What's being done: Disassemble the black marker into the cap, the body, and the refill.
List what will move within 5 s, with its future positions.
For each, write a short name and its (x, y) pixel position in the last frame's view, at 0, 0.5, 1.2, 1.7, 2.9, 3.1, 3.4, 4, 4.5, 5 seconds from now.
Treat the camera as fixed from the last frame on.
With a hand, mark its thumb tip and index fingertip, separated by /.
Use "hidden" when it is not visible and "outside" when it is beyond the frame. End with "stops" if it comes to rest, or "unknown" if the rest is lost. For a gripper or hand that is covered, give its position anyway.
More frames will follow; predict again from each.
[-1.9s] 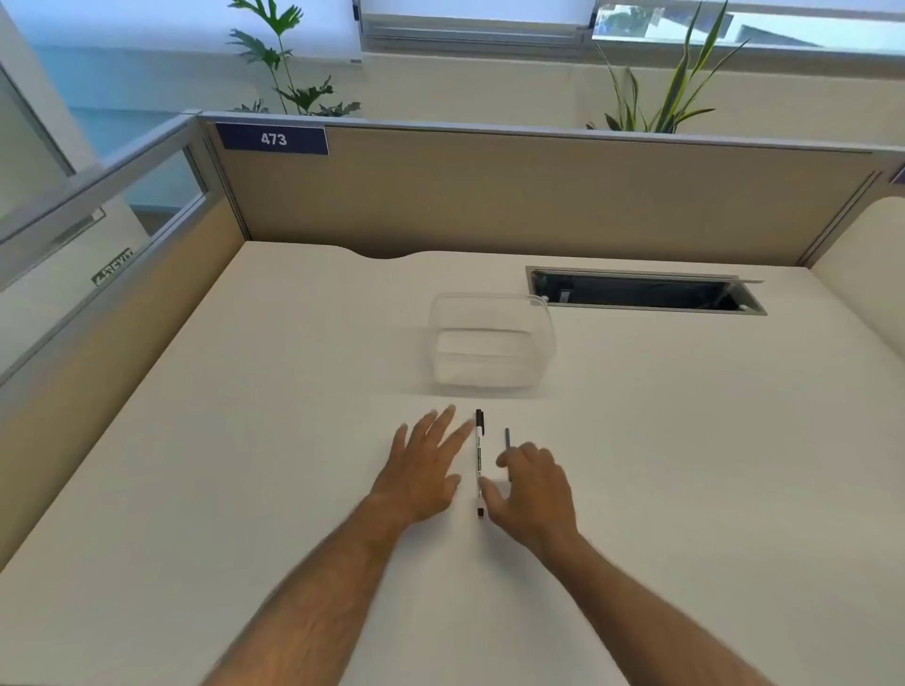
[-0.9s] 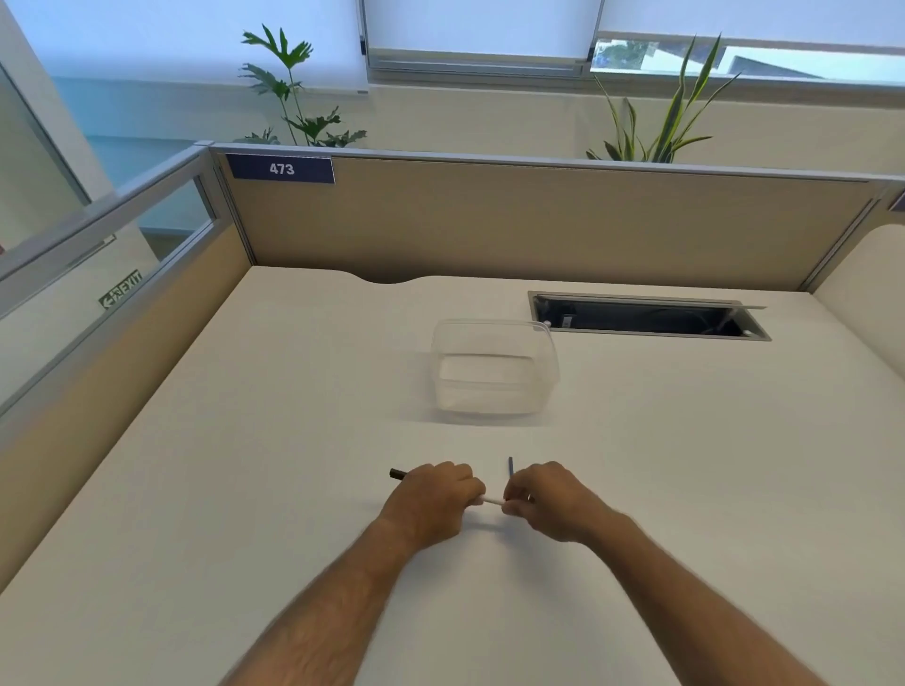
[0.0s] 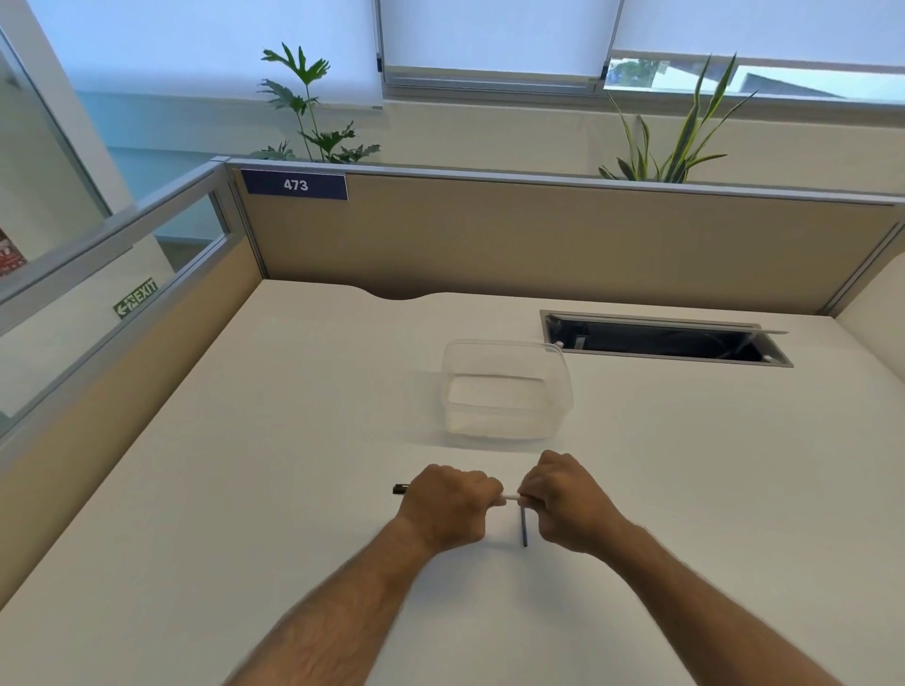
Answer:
short black marker end plug: hidden (521, 499) (528, 492) (534, 486) stops
left hand: (493, 495)/(481, 499) (501, 502)/(495, 493) (500, 493)/(490, 495) (491, 487)/(504, 488) (493, 484)/(496, 483) (499, 479)/(503, 475) (510, 486)/(492, 486) (502, 485)/(509, 486) (509, 482)/(517, 480) (508, 481)/(505, 481)
right hand: (529, 497)/(530, 510) (516, 502)/(517, 498) (517, 495)/(521, 489) (514, 504)/(530, 477) (527, 490)/(524, 490) (520, 506)/(518, 463) (517, 499)/(522, 499) (530, 486)/(533, 493) (522, 501)/(530, 468) (530, 482)/(525, 487)

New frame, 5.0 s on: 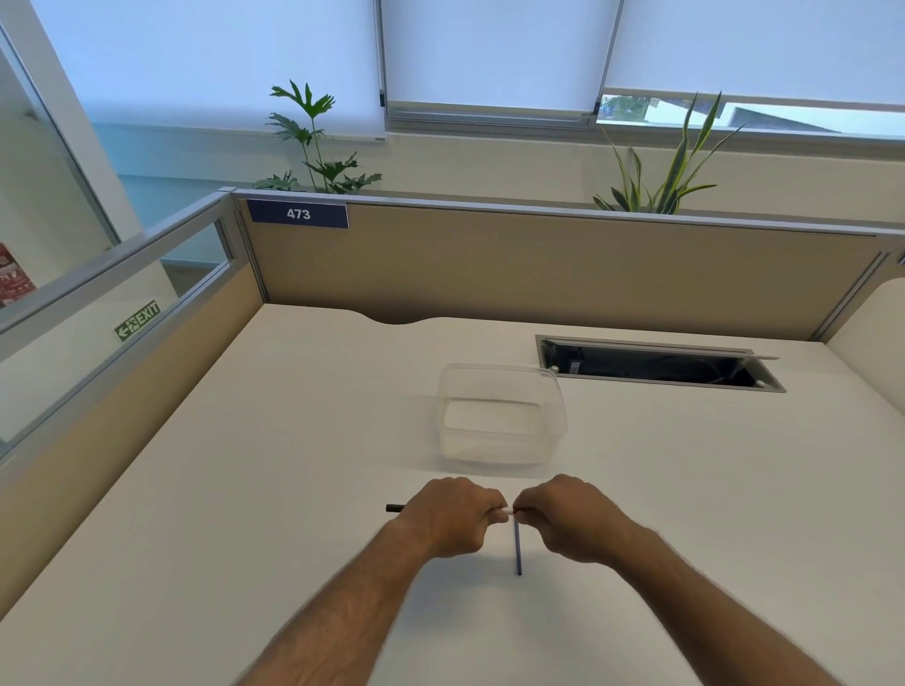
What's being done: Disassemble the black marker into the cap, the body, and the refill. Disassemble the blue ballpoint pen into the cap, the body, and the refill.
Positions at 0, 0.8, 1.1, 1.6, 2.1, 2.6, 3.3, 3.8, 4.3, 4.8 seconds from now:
white marker body with black cap: (455, 509) (467, 482) (468, 490) (470, 490) (494, 485) (525, 476) (502, 478) (490, 495) (488, 492) (494, 483)
short black marker end plug: (522, 509) (570, 509) (573, 531) (567, 537) stops
left hand: (501, 507)/(499, 506) (485, 468)/(479, 471) (486, 471)/(475, 470) (489, 470)/(480, 472) (481, 445)/(469, 435) (483, 499)/(485, 503) (468, 546)/(426, 483) stops
right hand: (523, 508)/(519, 513) (565, 528)/(569, 524) (569, 554)/(576, 556) (551, 528)/(566, 530) (503, 519)/(501, 511) (539, 463)/(540, 460) (502, 474)/(505, 460) (490, 488)/(490, 479) (491, 486)/(492, 478) (496, 477)/(499, 470)

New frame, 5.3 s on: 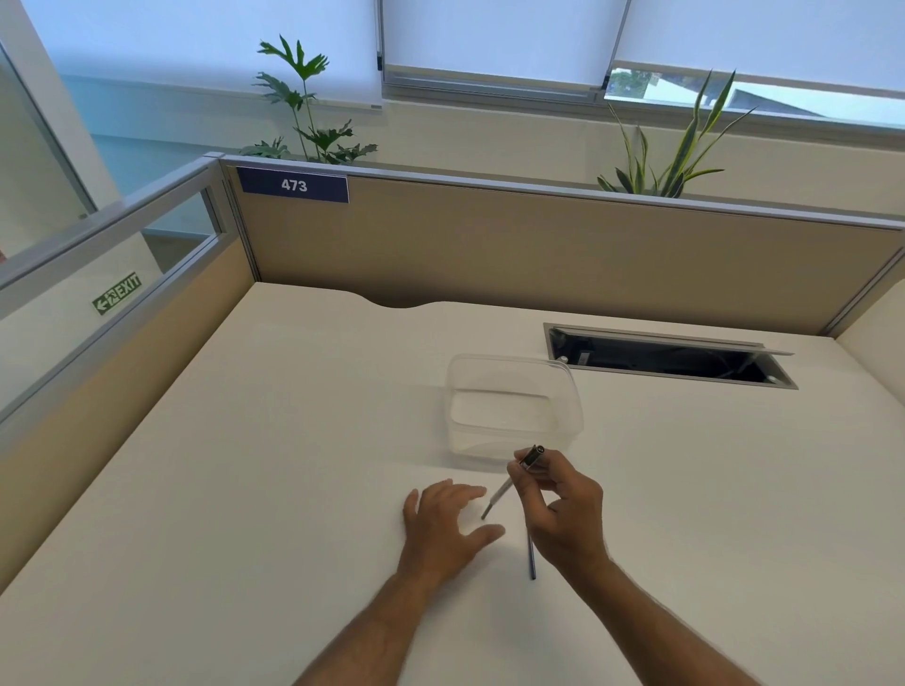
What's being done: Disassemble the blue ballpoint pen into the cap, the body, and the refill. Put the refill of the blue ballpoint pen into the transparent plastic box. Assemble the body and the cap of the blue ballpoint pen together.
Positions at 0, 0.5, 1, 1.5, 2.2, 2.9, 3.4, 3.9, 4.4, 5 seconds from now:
white marker body with black cap: (512, 480) (520, 462) (548, 453) (514, 473) (482, 471) (472, 461) (473, 464) (475, 476) (481, 484) (485, 489)
black ink refill: (486, 512) (483, 498) (489, 477) (497, 459) (517, 425) (515, 395) (517, 389) (520, 396) stops
blue ink refill: (530, 549) (530, 549) (530, 549) (530, 549) (530, 549) (530, 549) (530, 549) (530, 549) (534, 549) (543, 508)
left hand: (503, 523)/(484, 488) (491, 502)/(486, 495) (500, 468)/(501, 467) (506, 449)/(512, 442) (493, 460)/(494, 447) (481, 440)/(477, 430) (484, 444)/(479, 436) (487, 456)/(481, 451) (493, 465)/(486, 459) (498, 467)/(494, 460)
right hand: (516, 468)/(519, 457) (528, 451)/(531, 441) (553, 467)/(561, 462) (522, 496)/(525, 483) (520, 440)/(521, 434) (530, 372)/(533, 365) (525, 393)/(528, 384) (514, 534)/(545, 529) (539, 558)/(548, 553) (549, 512)/(549, 509)

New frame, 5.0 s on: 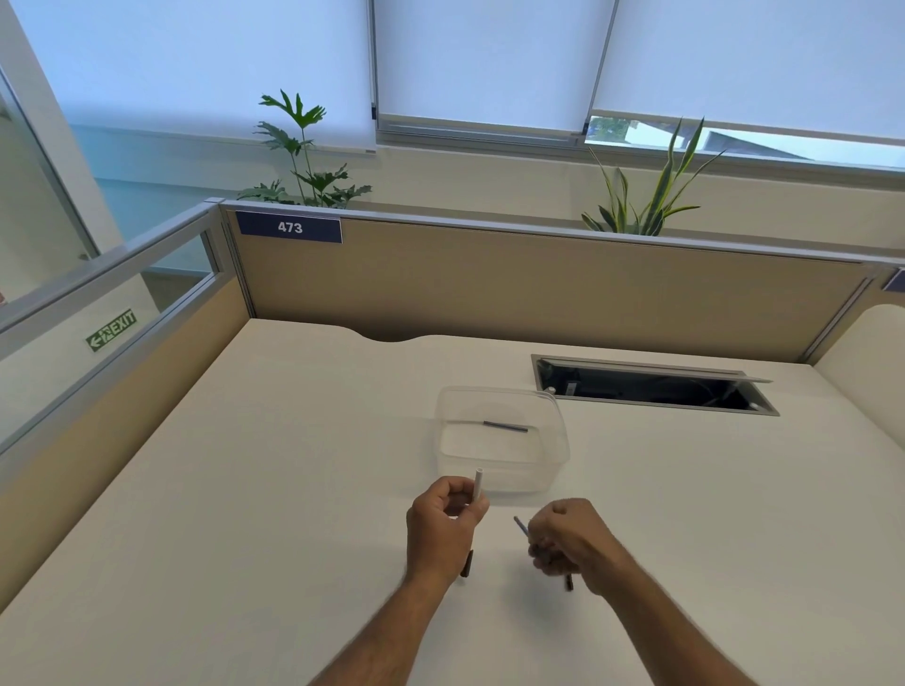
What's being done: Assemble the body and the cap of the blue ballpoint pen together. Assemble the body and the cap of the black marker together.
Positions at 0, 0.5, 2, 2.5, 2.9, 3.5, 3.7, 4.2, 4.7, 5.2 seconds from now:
white marker body with black cap: (472, 521) (483, 509) (494, 499) (482, 497) (482, 495) (478, 505) (478, 508) (475, 514) stops
short black marker end plug: (568, 577) (568, 577) (568, 577) (568, 577) (568, 570) (553, 529) (550, 494) (541, 483) stops
blue ink refill: (530, 539) (543, 451) (510, 472) hidden hidden hidden hidden hidden hidden hidden
left hand: (486, 498)/(480, 492) (501, 496)/(501, 485) (508, 483)/(515, 474) (486, 488)/(501, 478) (480, 490)/(503, 482) (484, 496)/(503, 486) (487, 496)/(505, 488) (496, 500)/(510, 489) (499, 505)/(512, 494) (499, 508)/(513, 497)
right hand: (537, 544)/(536, 540) (535, 453)/(534, 443) (500, 479)/(505, 467) (548, 511)/(563, 517) (564, 587)/(584, 595) (560, 540)/(558, 534) (549, 501)/(548, 494) (532, 495)/(527, 479) (533, 500)/(529, 485) (534, 503)/(528, 492)

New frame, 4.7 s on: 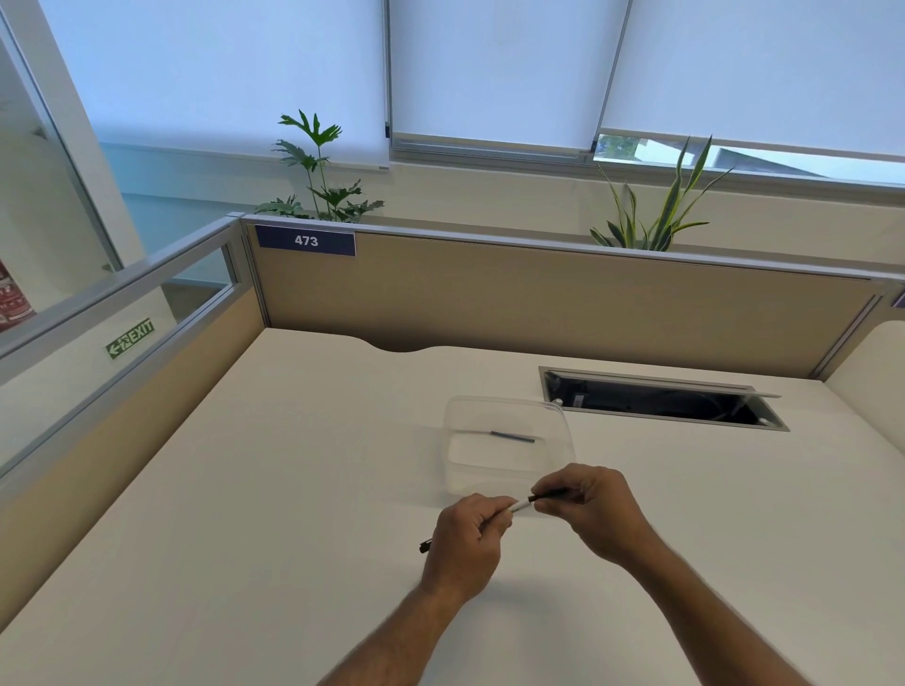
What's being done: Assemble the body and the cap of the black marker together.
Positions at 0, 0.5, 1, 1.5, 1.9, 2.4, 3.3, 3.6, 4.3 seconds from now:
right hand: (538, 507)/(534, 493) (539, 511)/(534, 499) (540, 509)/(533, 500) (539, 509)/(532, 501) (538, 509)/(533, 504) (536, 509)/(532, 503) (533, 510)/(528, 502) (533, 510)/(527, 504) (529, 534)/(523, 485)

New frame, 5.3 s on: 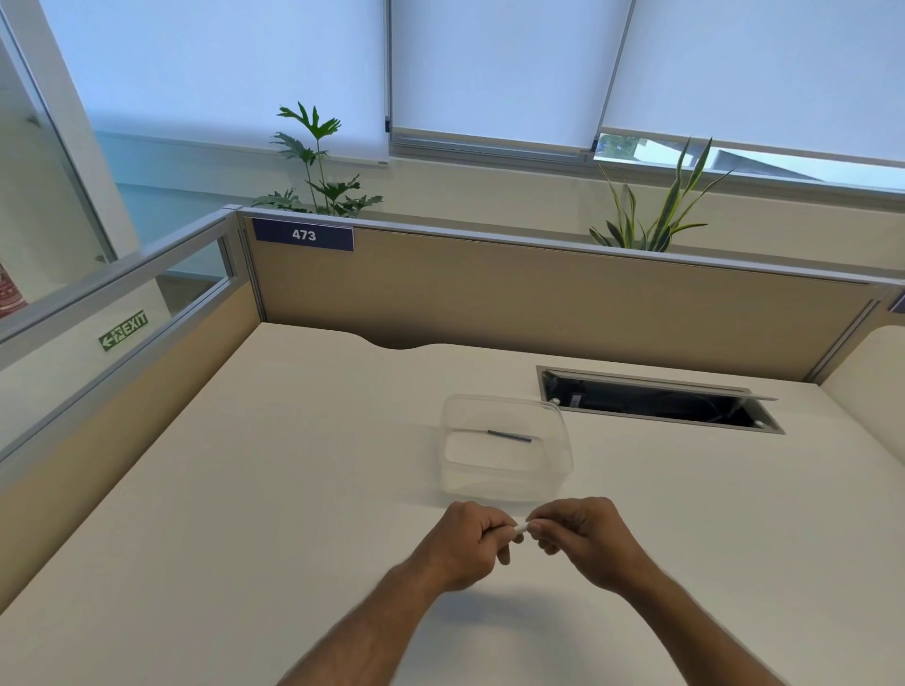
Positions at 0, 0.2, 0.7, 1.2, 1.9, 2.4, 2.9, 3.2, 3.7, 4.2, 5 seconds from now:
white marker body with black cap: (488, 539) (484, 534) (484, 525) (489, 531) (495, 538) (489, 520) (490, 534) (487, 518) (497, 547) (489, 519) (487, 516)
left hand: (514, 523)/(516, 544) (516, 520)/(517, 537) (517, 512)/(520, 524) (518, 520)/(521, 536) (521, 518)/(522, 539) (533, 518)/(523, 518) (528, 525)/(523, 536) (536, 526)/(520, 517) (528, 527)/(520, 559) (537, 522)/(521, 519) (540, 524)/(515, 515)
right hand: (534, 524)/(527, 531) (538, 517)/(530, 525) (539, 513)/(536, 529) (541, 506)/(553, 549) (546, 511)/(561, 548) (549, 499)/(561, 551) (546, 507)/(562, 550) (547, 499)/(562, 555) (548, 520)/(566, 547) (549, 497)/(559, 544) (547, 493)/(561, 538)

